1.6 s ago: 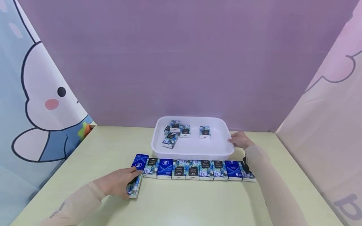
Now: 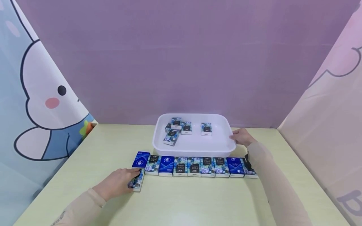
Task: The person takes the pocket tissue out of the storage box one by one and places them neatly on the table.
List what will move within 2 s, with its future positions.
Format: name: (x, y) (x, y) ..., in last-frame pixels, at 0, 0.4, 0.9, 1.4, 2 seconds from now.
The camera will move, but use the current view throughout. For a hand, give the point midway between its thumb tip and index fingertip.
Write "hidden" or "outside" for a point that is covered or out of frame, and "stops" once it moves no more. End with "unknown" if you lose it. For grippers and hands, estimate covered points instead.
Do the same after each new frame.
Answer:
left hand: (136, 183) (136, 182) (146, 159) (167, 133) (173, 135)

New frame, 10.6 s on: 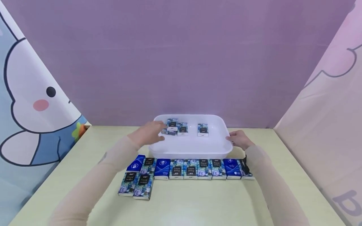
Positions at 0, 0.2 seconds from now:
left hand: (165, 134) (169, 126)

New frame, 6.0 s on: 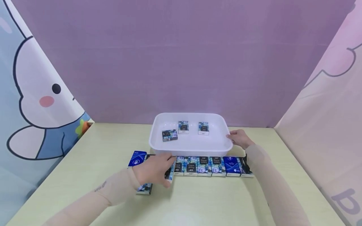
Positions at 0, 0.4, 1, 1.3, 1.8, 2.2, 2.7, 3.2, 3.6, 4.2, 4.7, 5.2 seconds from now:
blue floral pocket tissue pack: (169, 171) (167, 183) (165, 189) (164, 191) (162, 188) (162, 186) stops
left hand: (173, 172) (170, 184) (168, 190) (167, 191) (165, 189) (166, 188) (166, 188) (166, 180) (166, 143) (170, 131) (171, 133) (171, 136)

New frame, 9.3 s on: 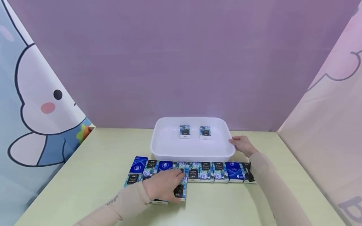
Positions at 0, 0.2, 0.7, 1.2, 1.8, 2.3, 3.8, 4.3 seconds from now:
left hand: (182, 188) (182, 191) (183, 195) (181, 194) (179, 194) (180, 195) (183, 192) (187, 145)

